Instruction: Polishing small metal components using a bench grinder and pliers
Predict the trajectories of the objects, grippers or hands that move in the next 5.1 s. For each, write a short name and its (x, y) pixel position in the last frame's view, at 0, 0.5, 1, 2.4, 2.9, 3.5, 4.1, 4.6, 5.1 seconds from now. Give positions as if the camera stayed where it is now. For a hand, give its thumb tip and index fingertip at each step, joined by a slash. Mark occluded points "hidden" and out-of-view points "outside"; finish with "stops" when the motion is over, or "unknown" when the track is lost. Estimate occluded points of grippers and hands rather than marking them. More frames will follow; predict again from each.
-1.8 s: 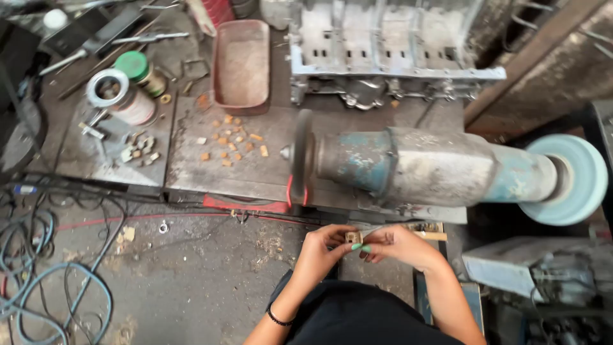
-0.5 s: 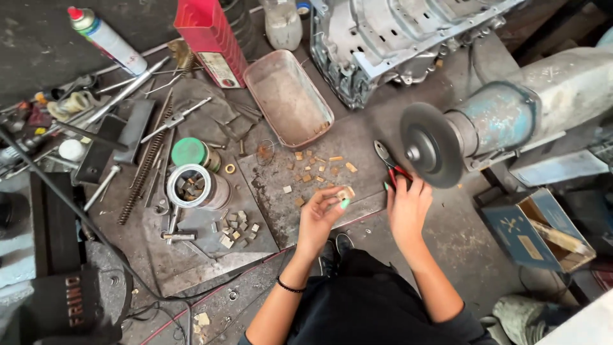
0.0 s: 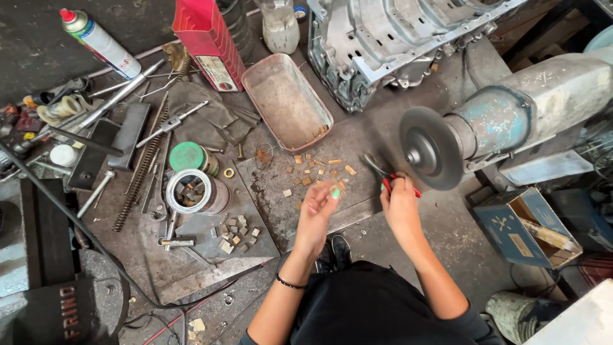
red-handled pliers: (386, 177) (373, 206) (372, 212) (373, 212) (376, 211) (377, 230) (435, 231) (440, 222) (440, 221)
small square metal component: (338, 187) (353, 185) (357, 191) (356, 197) (359, 195) (362, 204) (430, 205) (435, 198) (433, 197)
left hand: (337, 194)/(333, 180) (358, 194)/(355, 175) (363, 200)/(363, 183) (356, 210)/(365, 191) (378, 213)/(371, 182) (374, 215)/(370, 194) (431, 231)/(436, 218) (445, 221)/(448, 212) (445, 221)/(449, 210)
right hand: (385, 186)/(392, 187) (365, 218)/(379, 227) (362, 220)/(383, 229) (365, 218)/(389, 226) (372, 214)/(372, 218) (374, 254)/(365, 216) (419, 255)/(431, 232) (422, 248)/(439, 228) (422, 247)/(439, 225)

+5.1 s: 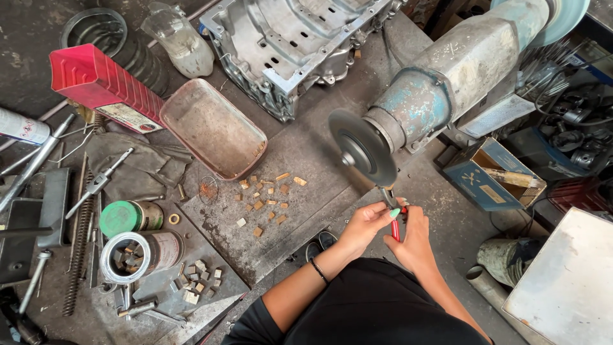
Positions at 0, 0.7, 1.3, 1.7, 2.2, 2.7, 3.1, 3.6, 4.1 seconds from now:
red-handled pliers: (395, 213) (387, 209) (390, 207) (399, 204) (400, 203) stops
small square metal component: (386, 187) (373, 187) (371, 186) (374, 187) stops
left hand: (400, 211)/(402, 198) (391, 207)/(393, 197) (395, 206)/(398, 195) (399, 202)/(406, 194) (399, 201)/(405, 193) stops
right hand: (387, 241)/(398, 214) (384, 241)/(396, 215) (388, 238)/(402, 209) (401, 234)/(418, 205) (408, 229)/(420, 200) (409, 225)/(420, 198) (415, 227)/(427, 201) (415, 227)/(427, 199) (411, 224)/(423, 196)

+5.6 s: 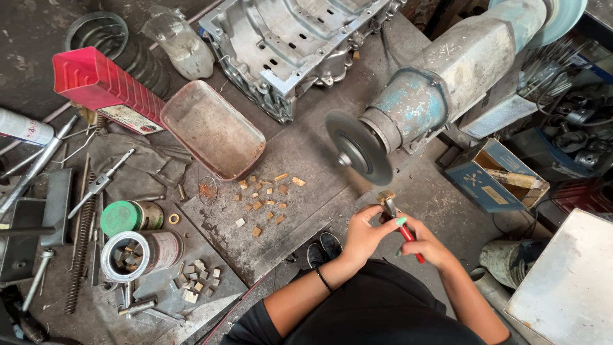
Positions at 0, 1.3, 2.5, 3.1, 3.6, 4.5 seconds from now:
red-handled pliers: (400, 224) (396, 239) (296, 199) stops
small square metal component: (386, 196) (366, 227) (280, 218) (349, 220) (371, 198) (369, 194)
left hand: (402, 221)/(396, 210) (370, 240)/(370, 214) (289, 226)/(277, 207) (349, 232)/(352, 211) (381, 207)/(369, 190) (376, 201)/(365, 186)
right hand: (399, 254)/(383, 222) (404, 260)/(370, 230) (306, 219)/(300, 198) (353, 226)/(345, 223) (374, 198)/(369, 198) (371, 193)/(367, 190)

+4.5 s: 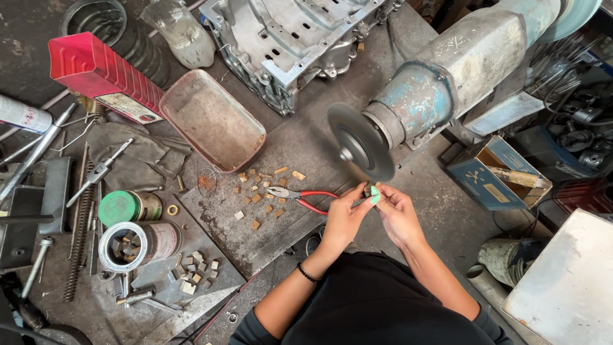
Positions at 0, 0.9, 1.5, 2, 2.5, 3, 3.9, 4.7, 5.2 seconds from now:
small square metal component: (370, 190) (373, 191) (375, 190) (377, 214) (372, 221) (388, 195) (381, 188) stops
left hand: (376, 197)/(366, 182) (377, 200)/(368, 182) (377, 201)/(367, 183) (377, 220)/(377, 202) (376, 217)/(384, 206) (388, 206)/(388, 192) (383, 196)/(385, 185) (374, 196)/(375, 190) (372, 191)/(373, 191)
right hand: (372, 189)/(368, 186) (372, 194)/(370, 185) (369, 196)/(369, 183) (374, 226)/(375, 215) (376, 228)/(376, 227) (387, 202)/(389, 196) (383, 193)/(384, 188) (380, 200)/(384, 193) (382, 199)/(387, 191)

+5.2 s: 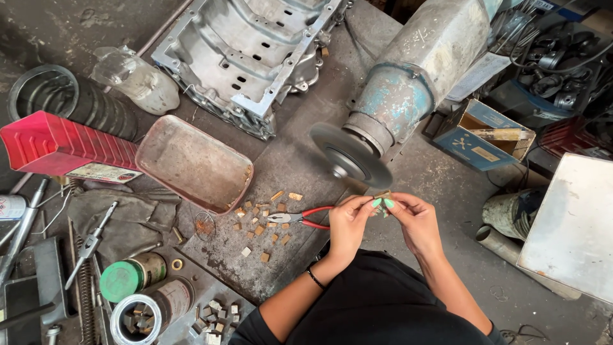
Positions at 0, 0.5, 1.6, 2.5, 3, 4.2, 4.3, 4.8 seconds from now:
small square metal component: (382, 196) (399, 190) (390, 192) (378, 195) (384, 202) (396, 191) (394, 191) (389, 193)
left hand: (375, 200)/(376, 199) (386, 210)/(385, 205) (383, 210)/(382, 205) (375, 206)/(371, 194) (380, 208)/(380, 205) (374, 205)/(378, 208) stops
right hand: (387, 203)/(389, 193) (397, 193)/(399, 191) (387, 193)/(392, 192) (386, 199)/(387, 196) (382, 209)/(382, 200) (395, 197)/(405, 190) (394, 197)/(403, 191) (389, 197)/(397, 193)

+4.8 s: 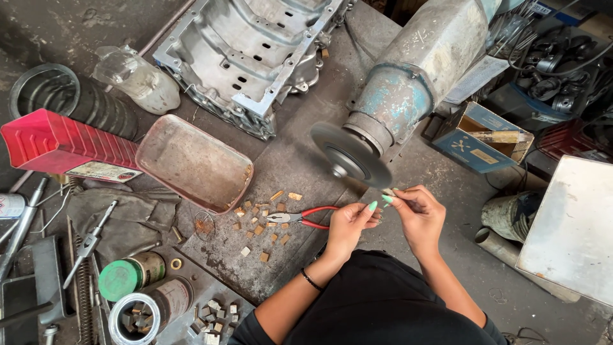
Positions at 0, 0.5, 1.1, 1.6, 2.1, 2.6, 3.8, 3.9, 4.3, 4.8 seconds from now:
left hand: (374, 205)/(378, 210) (376, 206)/(377, 205) (376, 206)/(375, 204) (382, 212)/(378, 200) (382, 211)/(383, 207) (385, 214)/(385, 210) (375, 204)/(373, 202) stops
right hand: (388, 196)/(396, 192) (391, 195)/(400, 190) (386, 198)/(394, 194) (399, 203)/(401, 197) (401, 199)/(403, 183) (398, 195)/(405, 187) (389, 195)/(388, 192) (390, 194)/(388, 192) (390, 190)/(388, 192) (388, 189)/(387, 191)

